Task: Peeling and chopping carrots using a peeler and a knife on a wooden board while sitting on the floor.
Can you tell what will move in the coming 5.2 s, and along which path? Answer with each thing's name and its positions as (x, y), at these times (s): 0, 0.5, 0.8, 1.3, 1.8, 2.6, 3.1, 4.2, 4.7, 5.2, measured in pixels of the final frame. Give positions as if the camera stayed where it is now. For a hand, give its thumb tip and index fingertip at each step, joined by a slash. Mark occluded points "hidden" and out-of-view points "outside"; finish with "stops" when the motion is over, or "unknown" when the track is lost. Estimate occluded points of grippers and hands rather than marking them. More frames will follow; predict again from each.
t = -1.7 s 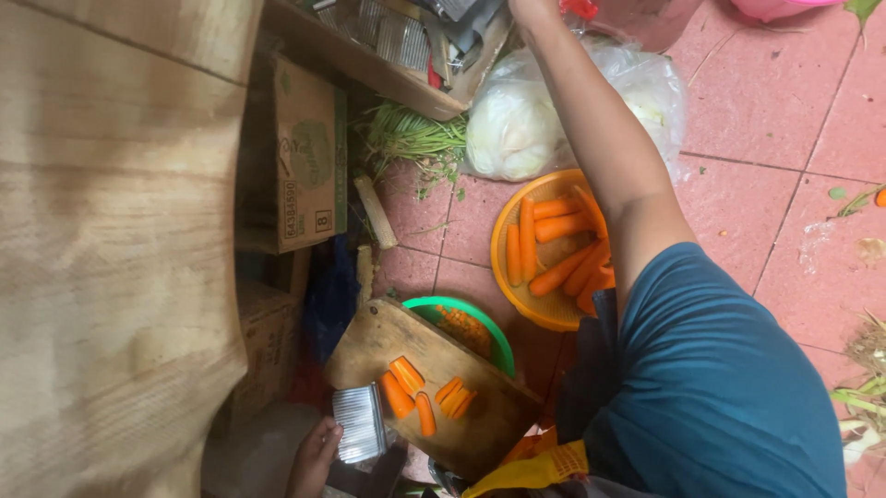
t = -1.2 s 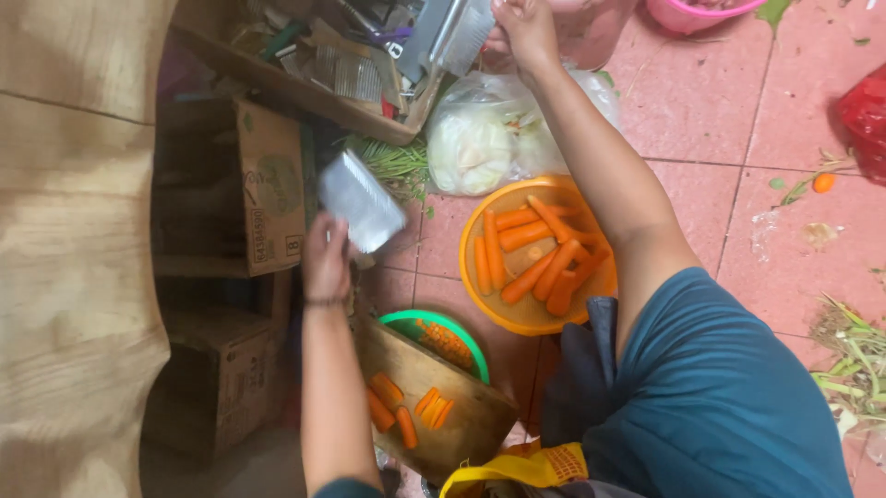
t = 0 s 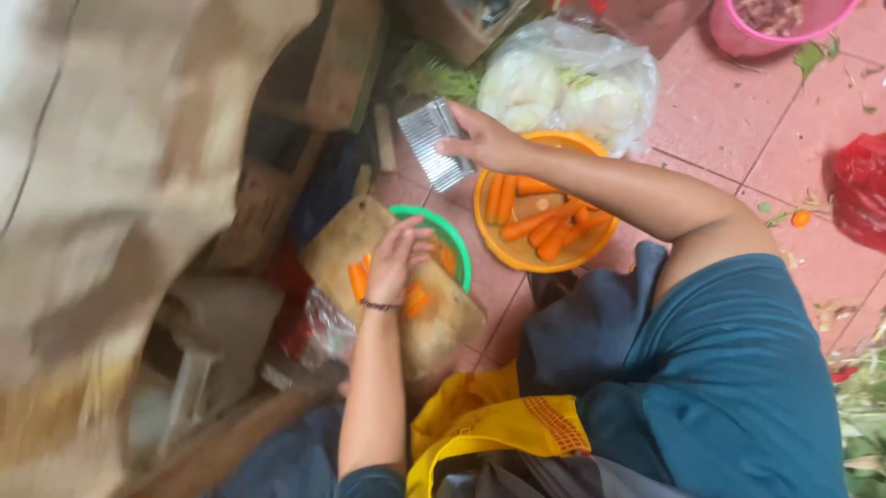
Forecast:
steel crinkle cutter: (436, 144) (400, 236) (381, 256) (374, 265) (371, 270) (373, 276) (365, 282) (360, 289) (361, 292) (364, 280)
bunch of carrot slices: (417, 300) (417, 300) (349, 298) (343, 308) (343, 309) (341, 316) (341, 321) (342, 302) (341, 305) (333, 326)
left hand: (408, 234)/(421, 222) (386, 296)/(369, 279) (393, 287)/(368, 267) (397, 290)/(369, 272) (395, 291)/(374, 272) (393, 294)/(372, 279) (388, 297)/(369, 283) (382, 297)/(365, 288) stops
right hand: (437, 148)/(431, 130) (393, 247)/(394, 225) (383, 259)/(388, 250) (392, 277)/(384, 262) (382, 273)/(377, 264) (387, 281)/(380, 271) (379, 287)/(370, 276) (372, 291)/(370, 281) (371, 297)/(369, 284) (366, 290)/(374, 278)

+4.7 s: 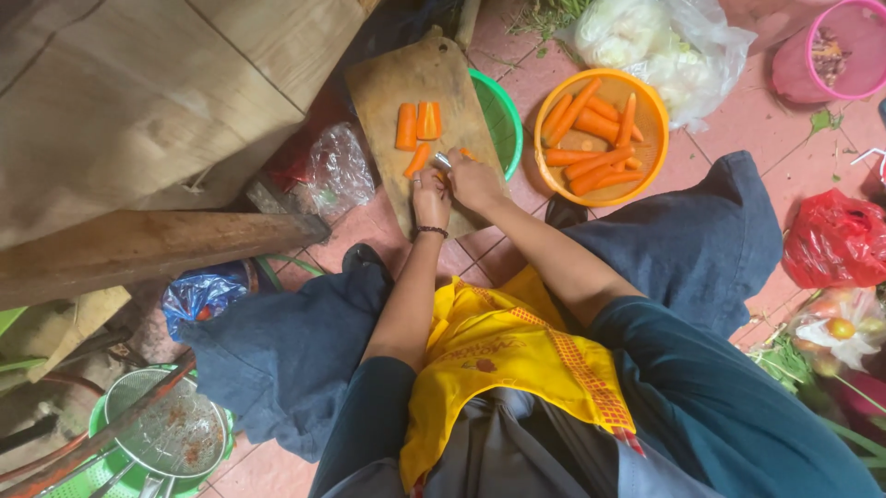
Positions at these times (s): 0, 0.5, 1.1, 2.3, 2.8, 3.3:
steel crinkle cutter: (444, 162) (453, 153) (566, 82) hidden hidden hidden
bunch of carrot slices: (465, 156) (445, 171) (455, 155) hidden hidden hidden
left hand: (446, 188)/(439, 172) (445, 186)/(438, 168) (456, 181)/(437, 137) (466, 161)/(472, 144) (477, 159)/(485, 145) (472, 160)/(480, 148)
right hand: (451, 173)/(457, 160) (449, 164)/(461, 158) (563, 89)/(560, 66) outside unknown

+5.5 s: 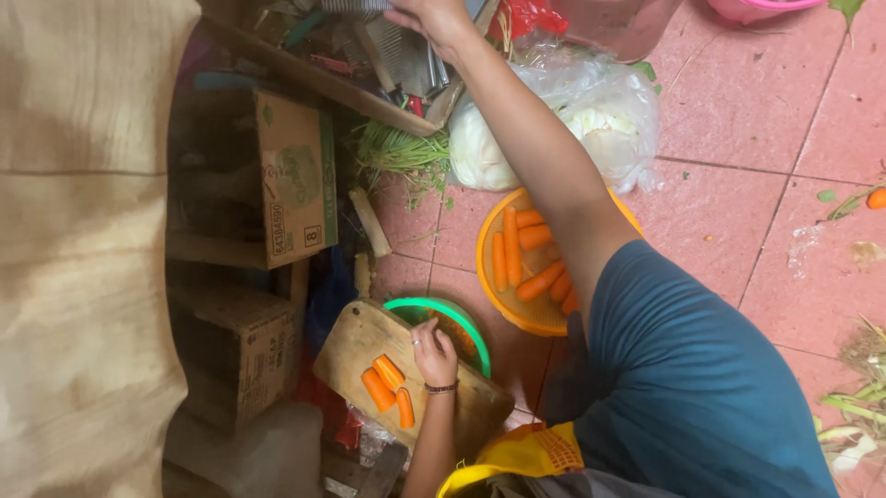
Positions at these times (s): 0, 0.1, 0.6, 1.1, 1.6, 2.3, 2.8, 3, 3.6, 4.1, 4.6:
steel crinkle cutter: (356, 6) (351, 22) (380, 289) (413, 308) (434, 314) (432, 309) (425, 323) (414, 320) (404, 335) (407, 336) (407, 325)
thick cut carrot chunk: (389, 371) (389, 371) (389, 371) (389, 371) (389, 371) (415, 356) (414, 359) (409, 365) (415, 363) (417, 358) (418, 354)
left hand: (437, 331)/(434, 319) (437, 328)/(434, 317) (382, 313)/(363, 304) (404, 335)/(390, 339) (388, 338)/(378, 331) (434, 325)/(409, 320) (429, 333)/(404, 334) (424, 342)/(405, 337) stops
right hand: outside (389, 11)/(387, 3) (389, 283)/(354, 283) (392, 311)/(378, 290) (433, 316)/(428, 300) (436, 319)/(435, 302) (432, 328)/(425, 313) (424, 331)/(420, 314) (415, 335)/(407, 325) (418, 329)/(411, 322) (415, 332)/(408, 313)

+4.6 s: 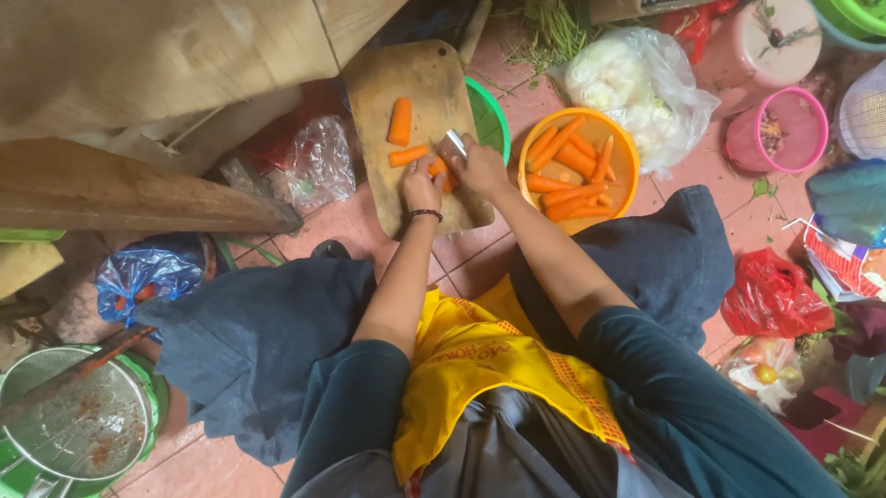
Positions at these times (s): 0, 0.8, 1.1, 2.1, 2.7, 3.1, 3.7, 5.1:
steel crinkle cutter: (453, 148) (449, 147) (458, 125) hidden outside hidden hidden (458, 164)
thick cut carrot chunk: (442, 174) (441, 176) (450, 170) (451, 175) (457, 179) (459, 186) (456, 188) (441, 182)
cardboard box of utensils: (644, 8) (644, 8) (644, 8) (644, 8) outside hidden hidden hidden
left hand: (439, 175)/(434, 161) (442, 171)/(434, 159) (448, 169)/(440, 155) (452, 176)/(447, 159) (461, 178)/(456, 161) (465, 183)/(462, 167) (401, 173)/(374, 170) (446, 184)/(436, 166)
right hand: (453, 159)/(464, 142) (452, 158)/(460, 145) (464, 134)/(475, 121) outside outside unknown

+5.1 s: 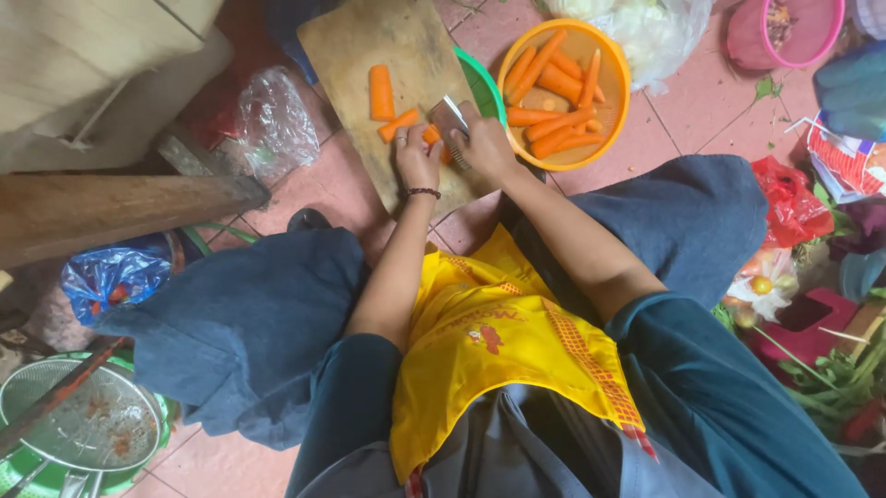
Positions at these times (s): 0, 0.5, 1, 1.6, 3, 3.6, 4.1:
steel crinkle cutter: (451, 122) (435, 123) (444, 116) (425, 127) (450, 119) (446, 115) (443, 116)
left hand: (440, 143)/(427, 124) (438, 149)/(431, 130) (438, 148)/(426, 132) (416, 131)/(421, 131) (442, 160)/(441, 133) stops
right hand: (455, 129)/(465, 110) (451, 142)/(453, 125) (444, 133)/(454, 114) (443, 142)/(442, 129) (457, 137)/(461, 120) stops

